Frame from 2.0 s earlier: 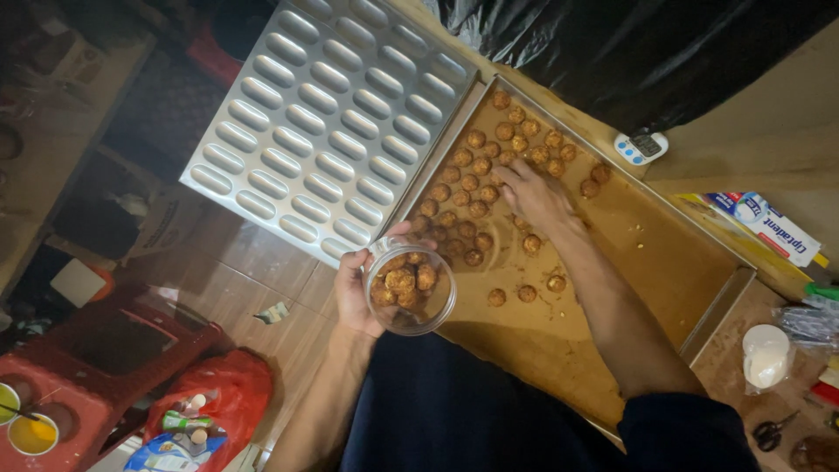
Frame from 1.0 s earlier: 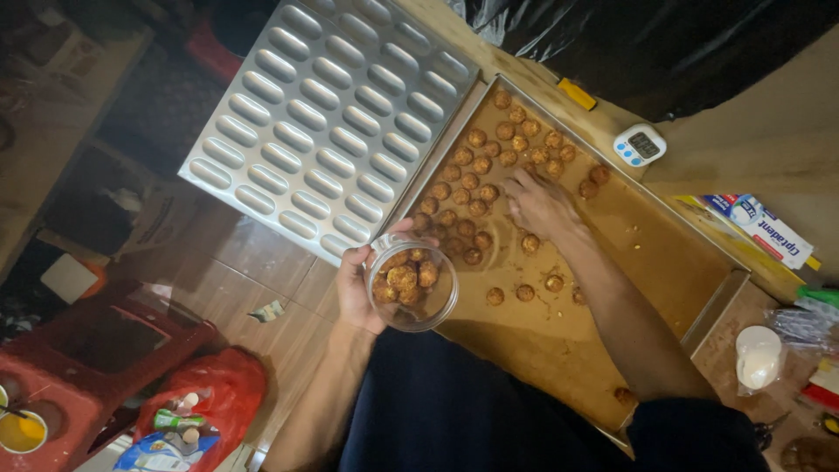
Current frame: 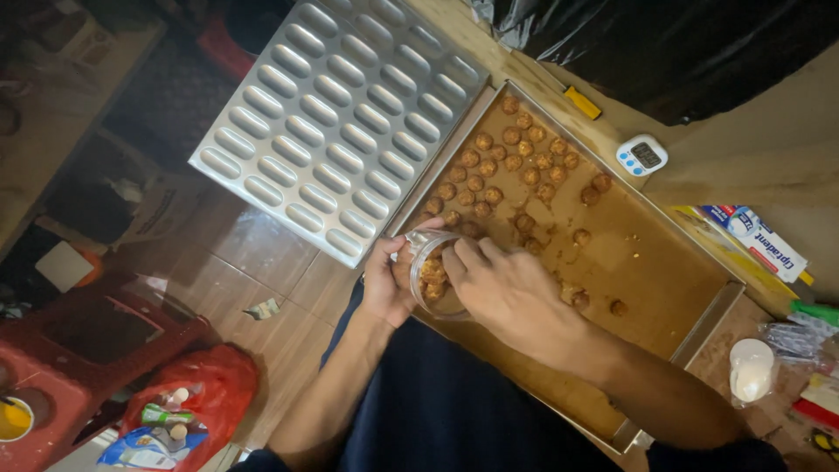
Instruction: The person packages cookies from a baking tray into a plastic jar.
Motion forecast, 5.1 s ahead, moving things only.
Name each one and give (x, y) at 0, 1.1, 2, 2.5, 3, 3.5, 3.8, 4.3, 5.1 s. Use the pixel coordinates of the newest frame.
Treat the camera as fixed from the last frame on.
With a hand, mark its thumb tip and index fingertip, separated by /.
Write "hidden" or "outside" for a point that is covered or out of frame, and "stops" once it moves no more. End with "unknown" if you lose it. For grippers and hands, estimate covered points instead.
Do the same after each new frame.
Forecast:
clear plastic jar: (442, 273) (450, 277) (465, 275) (464, 277) (490, 274) (526, 286) (525, 289) (411, 247) (305, 228)
left hand: (399, 235)/(442, 221) (410, 238)/(454, 225) (421, 233)/(467, 222) (423, 232)/(473, 224) (462, 235)/(504, 230) (501, 244)/(545, 244) (491, 239)/(538, 241) (386, 209)/(434, 197) (273, 211)/(323, 181)
right hand: (471, 291)/(454, 257) (505, 294)/(486, 266) (505, 278)/(490, 253) (500, 281)/(498, 259) (528, 299)/(531, 302) (560, 323)/(566, 324) (618, 295)/(622, 264) (595, 281)/(599, 271) (500, 266)/(485, 250)

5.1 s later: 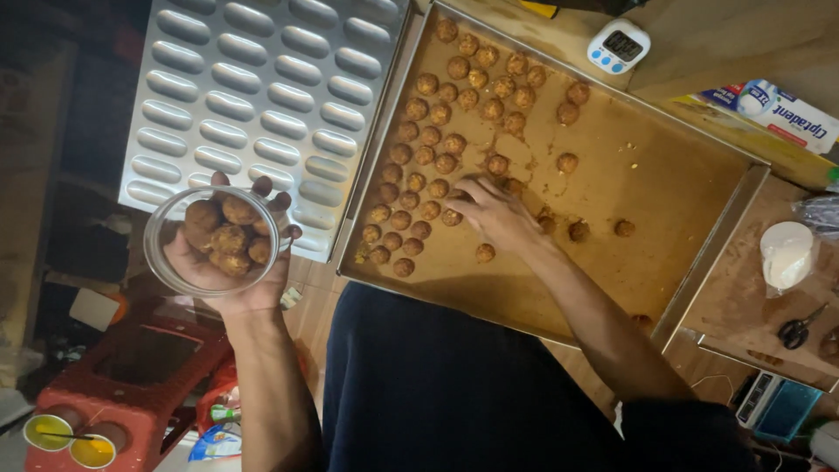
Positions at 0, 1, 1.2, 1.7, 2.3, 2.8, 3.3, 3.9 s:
clear plastic jar: (216, 240) (332, 237) (367, 235) (401, 223) (404, 222) (405, 219) (398, 225) (394, 220)
round golden cookie: (458, 197) (478, 195) (482, 207) (392, 247) hidden hidden hidden hidden
left hand: (173, 233)/(219, 185) (258, 208)/(313, 165) (294, 205)/(347, 165) (329, 197)/(372, 160) (336, 198)/(378, 160) (341, 193)/(383, 157) (340, 194)/(397, 160) (331, 190)/(385, 155)
right hand: (467, 215)/(446, 202) (482, 212)/(479, 184) (497, 227)/(497, 187) (400, 261)/(410, 222) (405, 254)/(416, 232) (411, 244)/(398, 207) (415, 245)/(391, 220) (429, 231)/(419, 200)

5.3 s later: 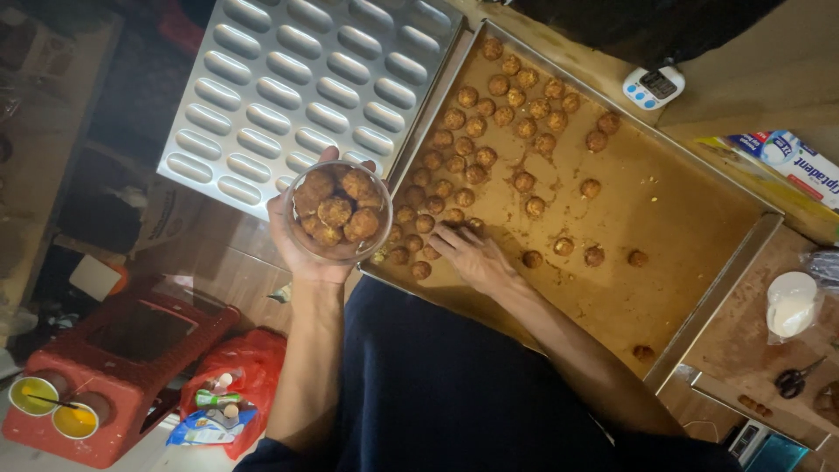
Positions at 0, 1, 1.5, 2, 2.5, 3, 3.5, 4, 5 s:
clear plastic jar: (338, 211) (344, 215) (348, 216) (350, 214) (355, 214) stops
left hand: (276, 188)/(335, 151) (288, 190)/(341, 155) (291, 190)/(345, 157) (294, 190)/(347, 156) (297, 190)/(350, 157) (299, 188)/(352, 154) stops
right hand: (464, 257)/(432, 237) (462, 258)/(430, 233) (462, 260)/(433, 238) (459, 262)/(436, 238) (457, 250)/(424, 229) (443, 251)/(428, 218) (450, 249)/(418, 224) (447, 255)/(435, 237) (464, 248)/(462, 231)

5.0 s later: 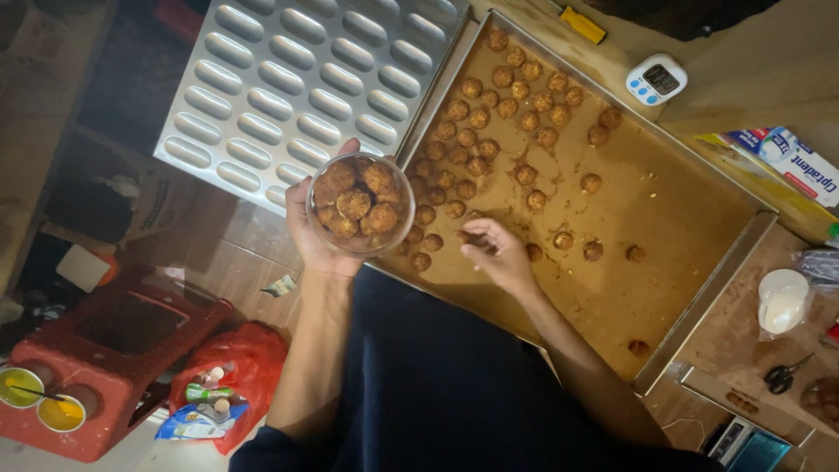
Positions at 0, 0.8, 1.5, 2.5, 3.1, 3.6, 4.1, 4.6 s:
clear plastic jar: (361, 205) (378, 215) (349, 208) (349, 205) (351, 205) (351, 205) (356, 204) (389, 221)
round golden cookie: (469, 237) (487, 241) hidden hidden hidden hidden hidden (480, 250)
left hand: (304, 179)/(356, 147) (323, 188)/(374, 157) (289, 182)/(344, 149) (294, 182)/(347, 147) (294, 180)/(347, 148) (293, 179)/(348, 146) (299, 179)/(349, 146) (330, 188)/(382, 157)
right hand: (465, 245)/(463, 228) (492, 247)/(487, 230) (448, 261)/(430, 242) (441, 260)/(422, 246) (442, 260)/(423, 246) (445, 263)/(424, 248) (448, 263)/(431, 249) (499, 250)/(480, 232)

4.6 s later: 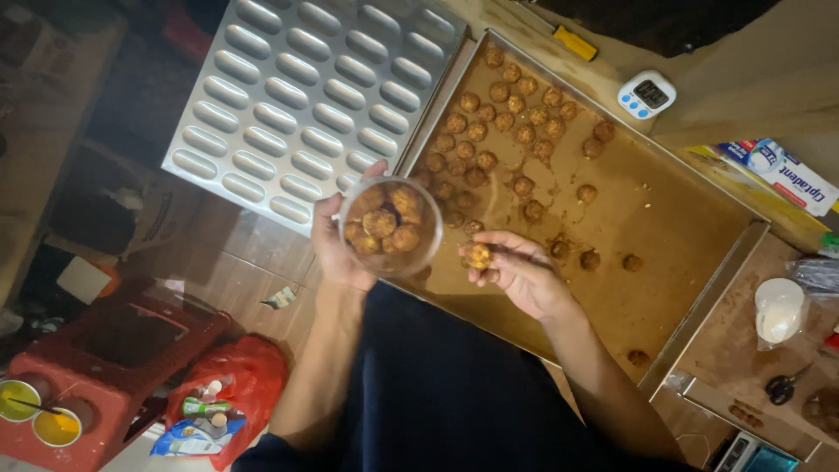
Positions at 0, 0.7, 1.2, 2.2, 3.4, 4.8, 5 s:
clear plastic jar: (389, 227) (435, 246) (445, 250) (442, 245) (451, 246) (448, 258) (448, 259)
round golden cookie: (480, 256) (476, 276) hidden hidden hidden (461, 251) (462, 250)
left hand: (332, 194)/(383, 164) (379, 205)/(429, 181) (398, 211)/(447, 188) (397, 205)/(451, 185) (406, 202)/(458, 183) stops
right hand: (498, 256)/(479, 238) (488, 297)/(490, 256) (430, 284)/(425, 270) (457, 270)/(424, 252) (459, 274)/(425, 262) (481, 277)/(463, 225) (481, 275)/(464, 222)

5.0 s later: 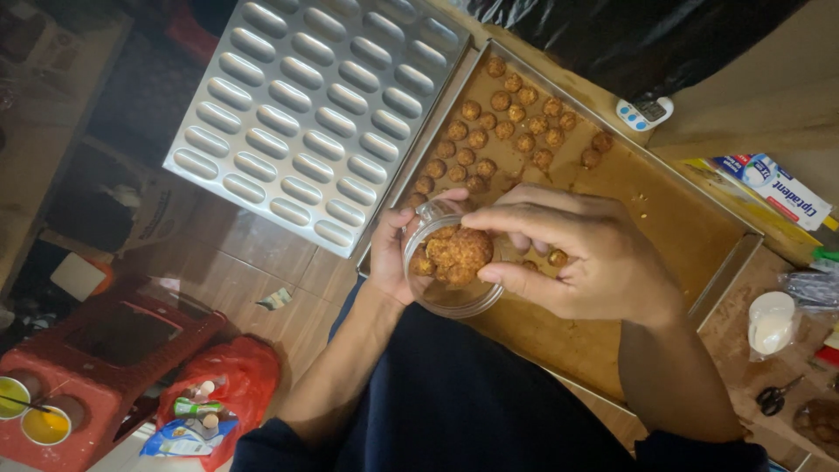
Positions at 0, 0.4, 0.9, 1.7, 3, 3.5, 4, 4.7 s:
clear plastic jar: (450, 262) (454, 262) (455, 254) (454, 253) (456, 251) (454, 250) (456, 250) (462, 250)
round golden cookie: (467, 250) (483, 241) (463, 256) hidden hidden hidden hidden hidden
right hand: (485, 275)/(470, 223) (500, 253)/(489, 222) (478, 276)/(469, 239) (455, 279)/(433, 261) (483, 248)/(463, 224) (461, 270)/(448, 255) (459, 268)/(444, 246) (493, 240)/(479, 215)

